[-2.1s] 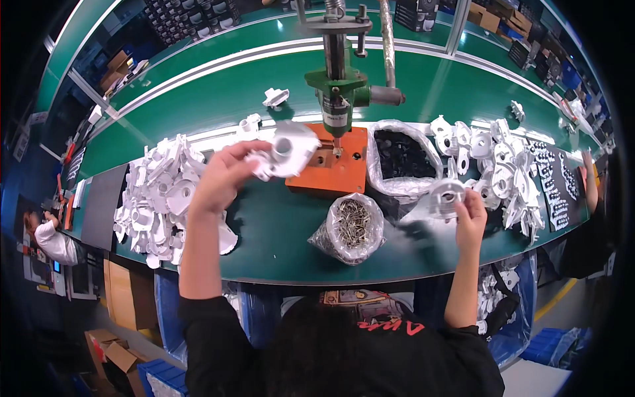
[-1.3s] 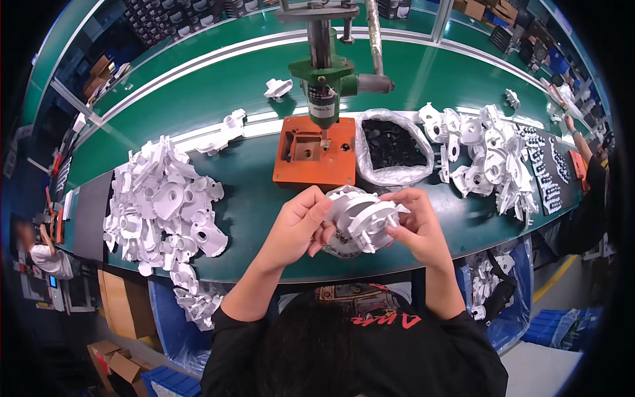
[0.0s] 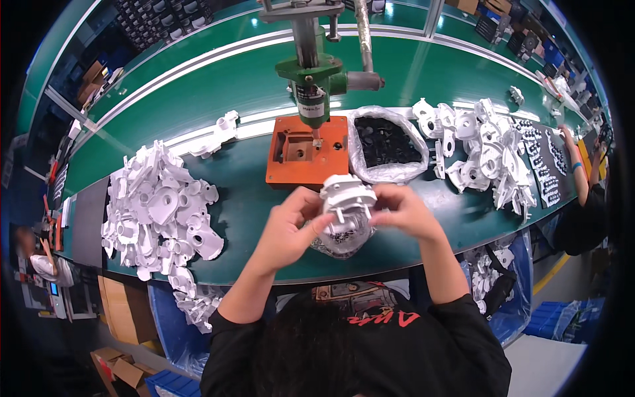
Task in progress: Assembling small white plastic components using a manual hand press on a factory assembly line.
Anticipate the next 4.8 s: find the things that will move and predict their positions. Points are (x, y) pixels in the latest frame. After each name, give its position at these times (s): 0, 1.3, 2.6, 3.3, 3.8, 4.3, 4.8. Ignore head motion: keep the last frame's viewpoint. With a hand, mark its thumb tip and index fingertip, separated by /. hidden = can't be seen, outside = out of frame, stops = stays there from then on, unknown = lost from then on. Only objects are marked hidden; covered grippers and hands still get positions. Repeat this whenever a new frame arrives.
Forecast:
white plastic housing with tube socket: (344, 188) (307, 145) stops
left hand: (328, 214)/(324, 201) (304, 161)/(300, 155) (312, 163)/(307, 157) stops
right hand: (366, 212)/(362, 197) (374, 142)/(377, 136) (327, 142)/(331, 141) (327, 144)/(331, 142) (326, 144)/(331, 141) (341, 141)/(345, 136) (339, 217)/(341, 206)

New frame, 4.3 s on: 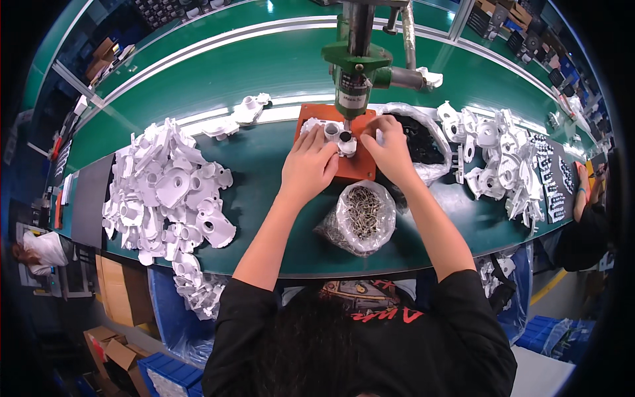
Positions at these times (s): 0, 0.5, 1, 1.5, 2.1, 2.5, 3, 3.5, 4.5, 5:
small metal pin: hidden hidden hidden hidden hidden (363, 196) (366, 196) (366, 198) (354, 137) (346, 131)
right hand: (365, 135)/(369, 130) (358, 213)/(360, 201) (360, 206)/(365, 204) (362, 206)/(367, 204) (368, 203)/(361, 197) (368, 202)/(366, 194) (368, 200)/(371, 194) (368, 203)/(372, 198) (360, 136)/(362, 130) (348, 132)/(349, 127)

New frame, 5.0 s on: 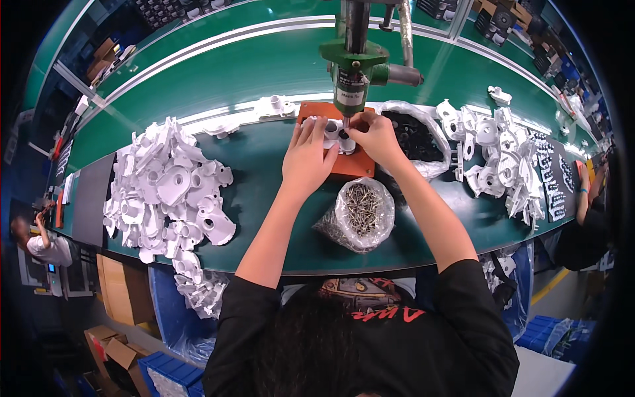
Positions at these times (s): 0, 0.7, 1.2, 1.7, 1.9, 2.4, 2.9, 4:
white plastic housing with tube socket: (332, 134) (327, 126) (308, 124) (295, 124) (318, 121) (346, 126) (318, 54) (318, 54)
metal press lever with red knob: (406, 30) (406, 30) (419, 30) (402, 130) (417, 132) (405, 27) stops
white plastic housing with tube socket: (275, 106) (275, 106) (275, 106) (275, 106) (275, 106) (275, 106) (286, 105) (369, 203)
white plastic cover plate with pegs: (459, 162) (459, 162) (459, 162) (459, 162) (459, 162) (459, 162) (464, 162) (393, 215)
left hand: (333, 143)/(322, 117) (336, 145)/(323, 119) (339, 144)/(327, 118) (337, 146)/(324, 119) (329, 147)/(315, 122) (333, 136)/(328, 115) (284, 96)/(279, 82) (363, 201)/(370, 189)
right hand: (349, 130)/(349, 124) (358, 145)/(350, 132) outside (451, 260)/(467, 244) (402, 269)/(418, 258) (440, 41)/(419, 36) (454, 173)/(457, 162) (393, 215)/(387, 187)

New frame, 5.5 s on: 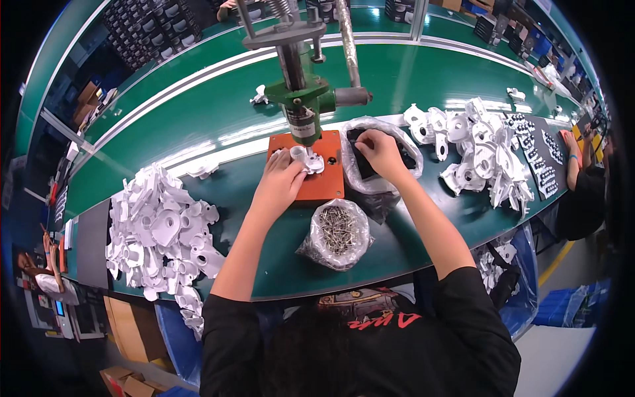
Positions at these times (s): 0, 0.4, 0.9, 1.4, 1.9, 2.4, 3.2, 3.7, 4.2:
small metal pin: hidden hidden hidden hidden hidden (329, 214) (322, 151) (319, 154) hidden
right hand: (357, 147)/(360, 142) (319, 160)/(321, 155) (321, 155)/(326, 142) (330, 214)/(329, 210) (329, 216)/(330, 213) (333, 217)/(332, 211) (324, 153)/(326, 148) (318, 154)/(321, 150) (330, 169)/(319, 159)

